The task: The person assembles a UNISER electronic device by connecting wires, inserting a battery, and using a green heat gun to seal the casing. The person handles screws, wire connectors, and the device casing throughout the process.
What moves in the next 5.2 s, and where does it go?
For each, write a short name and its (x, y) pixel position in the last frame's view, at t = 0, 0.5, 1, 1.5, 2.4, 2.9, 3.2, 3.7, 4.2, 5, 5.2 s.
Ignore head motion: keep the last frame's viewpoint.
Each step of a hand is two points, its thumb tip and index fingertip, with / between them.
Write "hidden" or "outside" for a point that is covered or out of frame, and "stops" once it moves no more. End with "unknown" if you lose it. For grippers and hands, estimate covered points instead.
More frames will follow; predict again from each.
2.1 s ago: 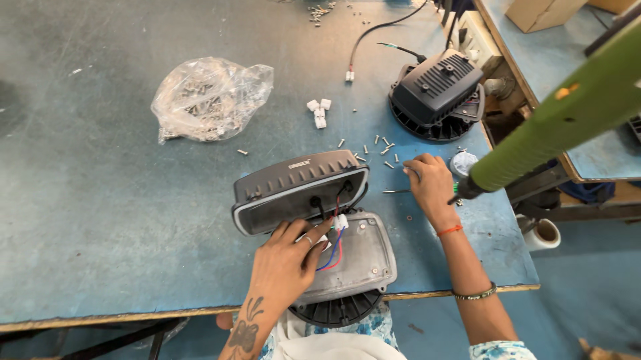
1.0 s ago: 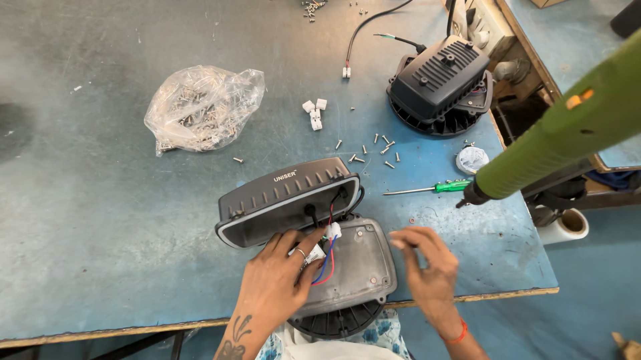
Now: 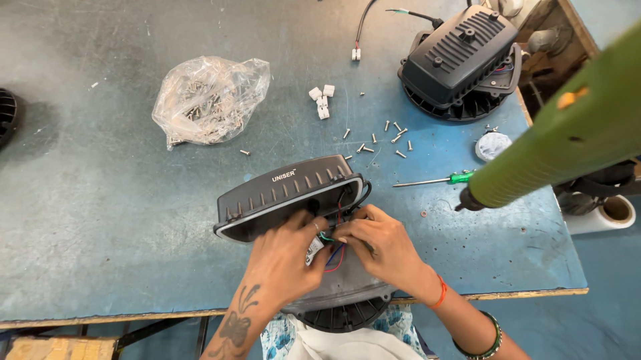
left hand: (323, 254)/(324, 230) (322, 238)/(320, 236) (323, 234)/(321, 233) (328, 237)/(339, 222) (324, 231)/(321, 226) (326, 231)/(321, 225) (325, 232)/(321, 225) (322, 234)/(320, 226) (324, 237)/(321, 231) (323, 238)/(324, 229) (324, 242)/(312, 219)
right hand: (346, 239)/(339, 234) (346, 238)/(343, 233) (343, 242)/(341, 233) (348, 242)/(343, 235) (342, 240)/(340, 232) (341, 238)/(339, 230) (334, 246)/(338, 232) (341, 245)/(339, 231) (340, 240)/(340, 235) (340, 238)/(337, 232) (344, 235)/(339, 230)

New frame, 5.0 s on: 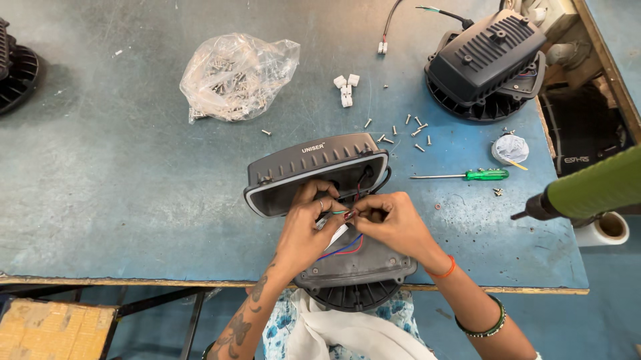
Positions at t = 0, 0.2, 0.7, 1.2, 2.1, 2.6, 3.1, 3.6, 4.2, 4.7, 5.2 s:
dark grey UNISER casing cover: (317, 174) (316, 175) (308, 176) (305, 176) (309, 175) (309, 178) (317, 174) (323, 170) (327, 173) (327, 178) (324, 186)
black cable with green wire end: (340, 212) (343, 210) (342, 210) (339, 213) (340, 207) (343, 210) (349, 205) (356, 200) (363, 201) (365, 202) (357, 213)
left hand: (344, 219)/(345, 211) (345, 222)/(337, 198) (338, 241)/(343, 209) (339, 222)/(341, 209) (344, 247)/(321, 206) (333, 250)/(327, 208) (334, 247)/(326, 221) (344, 237)/(333, 207) (357, 248)/(342, 219) (350, 253)/(340, 218) (350, 261)/(338, 238)
right hand: (358, 221)/(355, 217) (362, 219)/(357, 214) (353, 216)/(347, 205) (352, 218)/(344, 208) (352, 214)/(345, 209) (355, 213)/(347, 207) (364, 209)/(355, 199) (367, 201)/(358, 195) (367, 200)/(362, 193) (371, 201)/(366, 191) (363, 216)/(357, 206)

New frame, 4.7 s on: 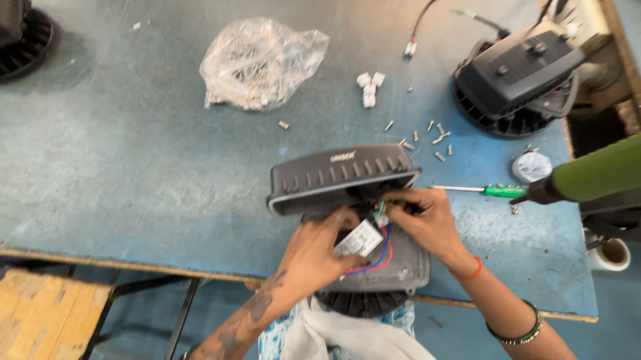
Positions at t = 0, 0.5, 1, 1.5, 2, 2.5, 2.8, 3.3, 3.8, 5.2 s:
dark grey UNISER casing cover: (344, 180) (340, 188) (367, 187) (375, 187) (370, 179) (367, 169) (367, 168) (355, 171) stops
driver module with white label: (358, 242) (355, 248) (370, 248) (372, 249) (355, 248) stops
black cable with green wire end: (381, 208) (371, 219) (376, 222) (378, 226) (378, 223) (373, 216) (376, 210) (365, 209) (362, 206) (367, 210)
left hand: (362, 259)/(355, 223) (360, 267)/(350, 243) (375, 272)/(354, 274) (381, 276)/(366, 263) (346, 233)/(352, 225) (359, 219)/(362, 214) (356, 215)/(361, 210) (353, 215)/(358, 210) stops
right hand: (387, 207)/(382, 197) (377, 222)/(372, 211) (382, 224)/(376, 214) (384, 227)/(379, 215) (384, 223)/(378, 214) (383, 214)/(376, 211) (384, 209)/(378, 210) (370, 217)/(359, 205) (368, 216)/(364, 209) (383, 219)/(378, 211)

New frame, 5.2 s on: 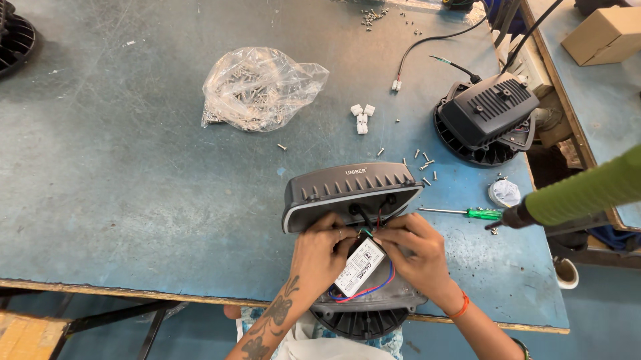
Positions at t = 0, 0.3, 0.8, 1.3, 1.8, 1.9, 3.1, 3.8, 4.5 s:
driver module with white label: (360, 267) (360, 267) (360, 267) (360, 267) (360, 267) (360, 267) (373, 273) stops
black cable with green wire end: (366, 231) (368, 231) (364, 230) (357, 222) (357, 220) (360, 221) hidden hidden hidden
left hand: (349, 239)/(355, 234) (350, 238)/(355, 236) (350, 238)/(355, 238) (346, 238)/(354, 234) (351, 239)/(357, 235) (353, 249)/(355, 235) (370, 305)/(357, 268) (346, 262)/(351, 251) (346, 244)/(354, 235)
right hand: (381, 239)/(377, 231) (379, 238)/(381, 229) (373, 248)/(365, 240) (369, 238)/(363, 232) (377, 239)/(365, 230) (382, 240)/(367, 231) (381, 242)/(368, 240) (384, 239)/(371, 238) (378, 237)/(373, 237)

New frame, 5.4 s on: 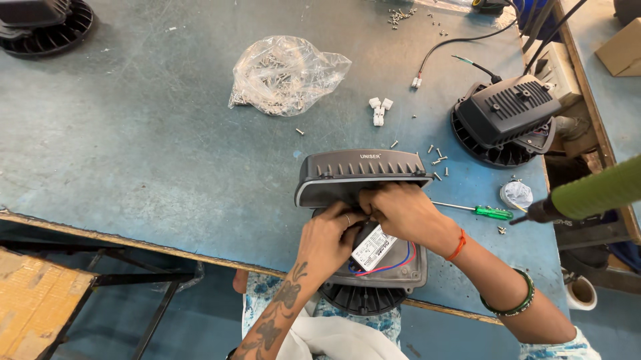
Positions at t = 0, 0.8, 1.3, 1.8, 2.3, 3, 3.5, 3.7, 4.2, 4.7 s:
driver module with white label: (374, 246) (374, 246) (374, 246) (374, 246) (374, 246) (374, 246) (374, 246) (374, 246) (376, 241) (384, 231)
black cable with green wire end: hidden hidden hidden hidden (370, 206) (372, 207) (376, 205) (378, 205) (382, 203) (382, 198)
left hand: (355, 228)/(364, 218) (354, 231)/(369, 222) (359, 225)/(369, 220) (359, 231)/(366, 223) (359, 238)/(362, 232) (357, 229)/(365, 224) (356, 222)/(361, 215) (354, 215)/(357, 209) (366, 240)/(370, 231) (373, 267)/(381, 260)
right hand: (381, 215)/(374, 211) (382, 214)/(375, 208) (378, 214)/(376, 209) (381, 218)/(377, 215) (387, 220)/(379, 215) (384, 228)/(381, 222) (380, 219)/(376, 216) (377, 217)/(369, 205) (392, 206)/(388, 198) (393, 202)/(387, 191)

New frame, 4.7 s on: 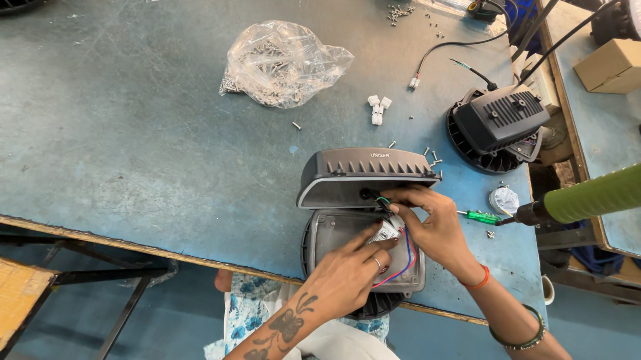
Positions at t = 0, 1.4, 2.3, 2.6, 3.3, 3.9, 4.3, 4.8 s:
dark grey UNISER casing cover: (368, 178) (368, 177) (366, 178) (365, 178) (359, 184) (355, 186) (356, 182) (362, 182)
driver module with white label: (386, 235) (382, 240) (382, 238) (382, 239) (378, 243) (380, 245) (366, 255) (373, 251)
black cable with green wire end: (383, 201) (357, 211) (361, 216) (380, 207) (359, 226) (357, 220) (355, 226) (362, 218)
left hand: (371, 271)/(380, 264) (373, 273)/(383, 264) (372, 272)/(377, 268) (373, 273)/(377, 268) (368, 277)/(374, 274) (366, 277)/(372, 274) (336, 237)/(341, 234) (366, 295)/(365, 292)
right hand: (394, 206)/(388, 194) (365, 216)/(351, 208) (371, 219)/(363, 216) (401, 214)/(384, 213) (376, 226)/(372, 221) (371, 226)/(363, 221) (377, 229)/(370, 227) (377, 220)/(368, 216)

